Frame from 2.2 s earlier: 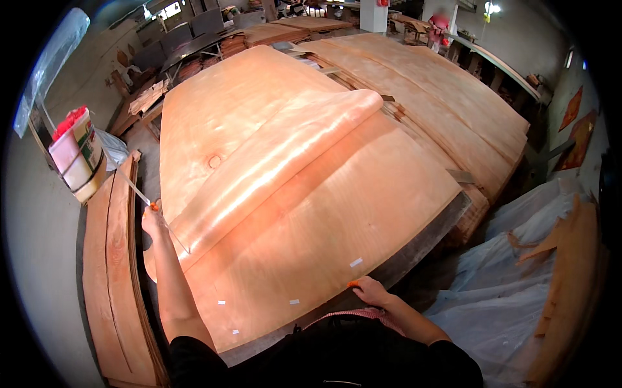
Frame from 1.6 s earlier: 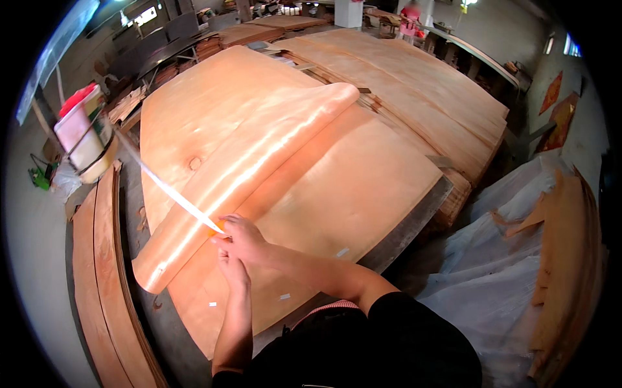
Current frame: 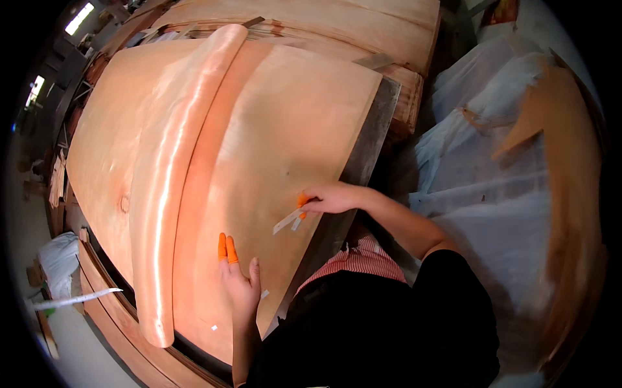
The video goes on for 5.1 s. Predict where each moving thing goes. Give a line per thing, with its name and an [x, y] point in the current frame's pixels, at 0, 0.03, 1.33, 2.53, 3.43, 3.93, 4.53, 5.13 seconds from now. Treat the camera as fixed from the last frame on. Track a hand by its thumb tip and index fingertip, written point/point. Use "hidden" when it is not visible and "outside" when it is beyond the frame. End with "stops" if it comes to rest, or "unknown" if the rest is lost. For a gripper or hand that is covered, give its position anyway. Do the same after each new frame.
short strip of white tape: [288, 220] [296, 208] [363, 114] [325, 100] [351, 50] [391, 77] [352, 147] [349, 169]
single thin veneer sheet: [173, 165] [173, 165] [173, 165] [173, 165] [173, 165] [173, 165] [173, 165] [170, 189]
left hand: [254, 258]/[233, 237] [255, 251]/[234, 230] [369, 139]/[361, 126] [340, 115]/[324, 103] [334, 138]/[325, 121] [327, 241]/[313, 222] [234, 267]/[209, 261] [168, 273]/[156, 270]
right hand: [303, 207]/[303, 211] [311, 196]/[311, 199] [366, 104]/[366, 102] [327, 99]/[331, 93] [356, 50]/[354, 51] [394, 63]/[390, 73] [351, 133]/[332, 135] [343, 143]/[327, 145]

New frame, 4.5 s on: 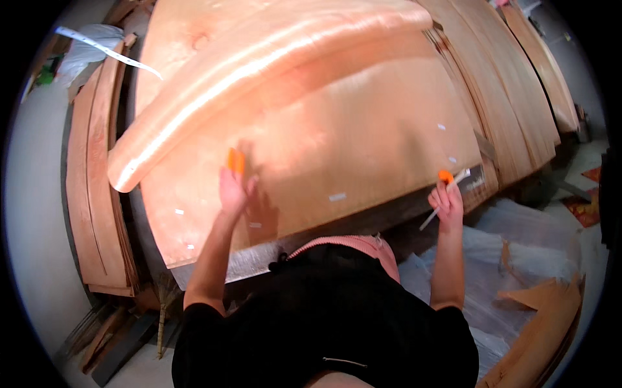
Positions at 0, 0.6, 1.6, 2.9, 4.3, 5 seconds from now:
short strip of white tape: [445, 195] [424, 204] [416, 207] [408, 211] [380, 215] [304, 212]
single thin veneer sheet: [258, 63] [255, 64] [260, 77] [321, 98] [293, 159] [293, 159]
left hand: [252, 177]/[239, 153] [187, 128]/[179, 116] [161, 149]/[151, 148] [213, 143]/[197, 124] [232, 100]/[217, 92] [306, 242]/[293, 218]
right hand: [455, 187]/[442, 173] [439, 184]/[428, 173] [424, 190]/[417, 184] [418, 197]/[407, 194] [376, 205]/[370, 211] [312, 210]/[313, 211]

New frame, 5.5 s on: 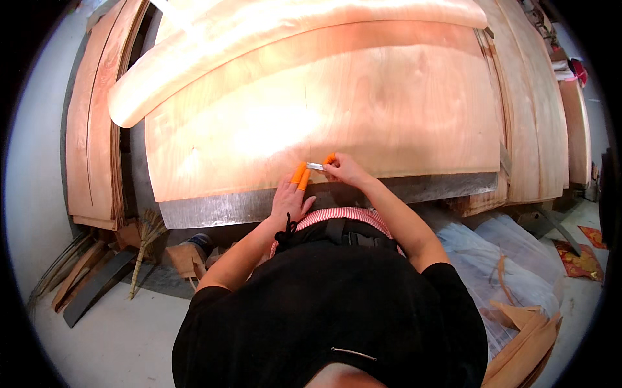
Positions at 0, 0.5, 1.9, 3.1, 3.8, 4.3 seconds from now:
short strip of white tape: [317, 167] [315, 166] [325, 116] [357, 110] [203, 162] [191, 168]
left hand: [315, 197]/[306, 169] [319, 199]/[306, 173] [316, 145]/[297, 118] [317, 135]/[302, 110] [186, 177]/[170, 176] [189, 180]/[180, 173]
right hand: [324, 167]/[325, 168] [323, 167]/[325, 168] [328, 122]/[326, 126] [357, 109]/[352, 111] [203, 161]/[208, 164] [198, 164]/[201, 164]

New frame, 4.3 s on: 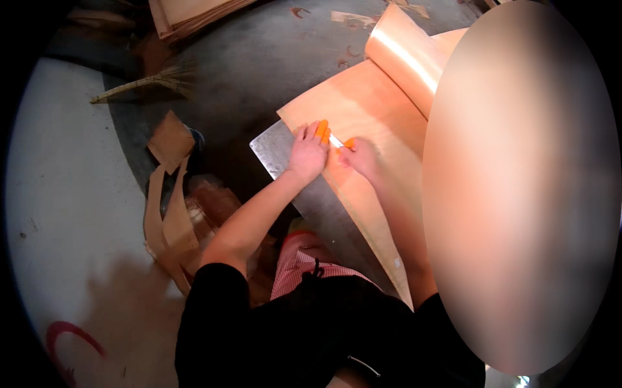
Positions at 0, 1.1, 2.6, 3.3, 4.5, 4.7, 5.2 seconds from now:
short strip of white tape: [336, 142] [409, 298] [407, 286] [431, 284] [422, 316] [428, 312] [445, 300]
left hand: [324, 146]/[324, 130] [379, 266]/[396, 257] [392, 299]/[406, 288] [390, 295]/[404, 286] [405, 323]/[417, 316] [403, 322]/[414, 315] [420, 314]/[431, 308]
right hand: [342, 147]/[343, 150] [409, 304]/[406, 301] [405, 289]/[402, 288] [432, 287]/[429, 288] [422, 318]/[423, 317] [431, 319]/[431, 317] [446, 302]/[445, 301]

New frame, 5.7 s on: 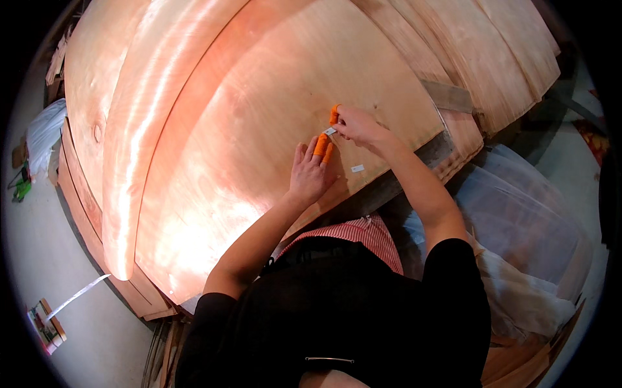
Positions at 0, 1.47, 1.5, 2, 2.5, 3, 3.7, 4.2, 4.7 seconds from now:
bundle of thin veneer sheets: [146, 107] [146, 107] [146, 107] [146, 107] [143, 169] [121, 199] [138, 199] [145, 224] [164, 231]
left hand: [336, 177]/[329, 146] [275, 243]/[263, 225] [275, 244]/[263, 226] [227, 256]/[212, 243] [143, 204]/[123, 199] [123, 229]/[115, 228] [133, 230]/[126, 230] [144, 247]/[137, 248] [172, 271]/[163, 273]
right hand: [335, 127]/[336, 125] [330, 185]/[316, 172] [327, 189]/[313, 176] [297, 222]/[283, 211] [306, 230]/[296, 217] [297, 223]/[287, 212] [296, 228]/[286, 219] [287, 231]/[278, 224] [164, 228]/[154, 223]

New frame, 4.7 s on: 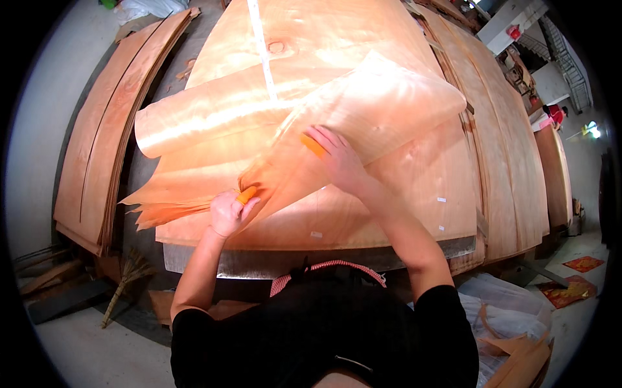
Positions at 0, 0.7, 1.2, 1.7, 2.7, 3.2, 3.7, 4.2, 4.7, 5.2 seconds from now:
bundle of thin veneer sheets: [301, 160] [314, 167] [329, 144] [334, 141] [299, 160] [313, 174] [326, 173] [342, 174] [331, 144] [355, 93]
left hand: [256, 200]/[251, 191] [240, 178]/[238, 172] [233, 175]/[229, 159] [236, 179]/[231, 163] [254, 199]/[243, 181] [259, 192]/[251, 180] [257, 184]/[248, 174] [261, 184]/[253, 170] [257, 118]/[242, 112] [257, 52]/[248, 39]
right hand: [328, 158]/[317, 145] [367, 242]/[371, 238] [382, 245]/[384, 232] [380, 233]/[380, 218] [357, 151]/[375, 143] [396, 205]/[405, 199] [412, 199]/[415, 191] [431, 208]/[432, 195] [402, 212]/[406, 193] [381, 198]/[393, 182]

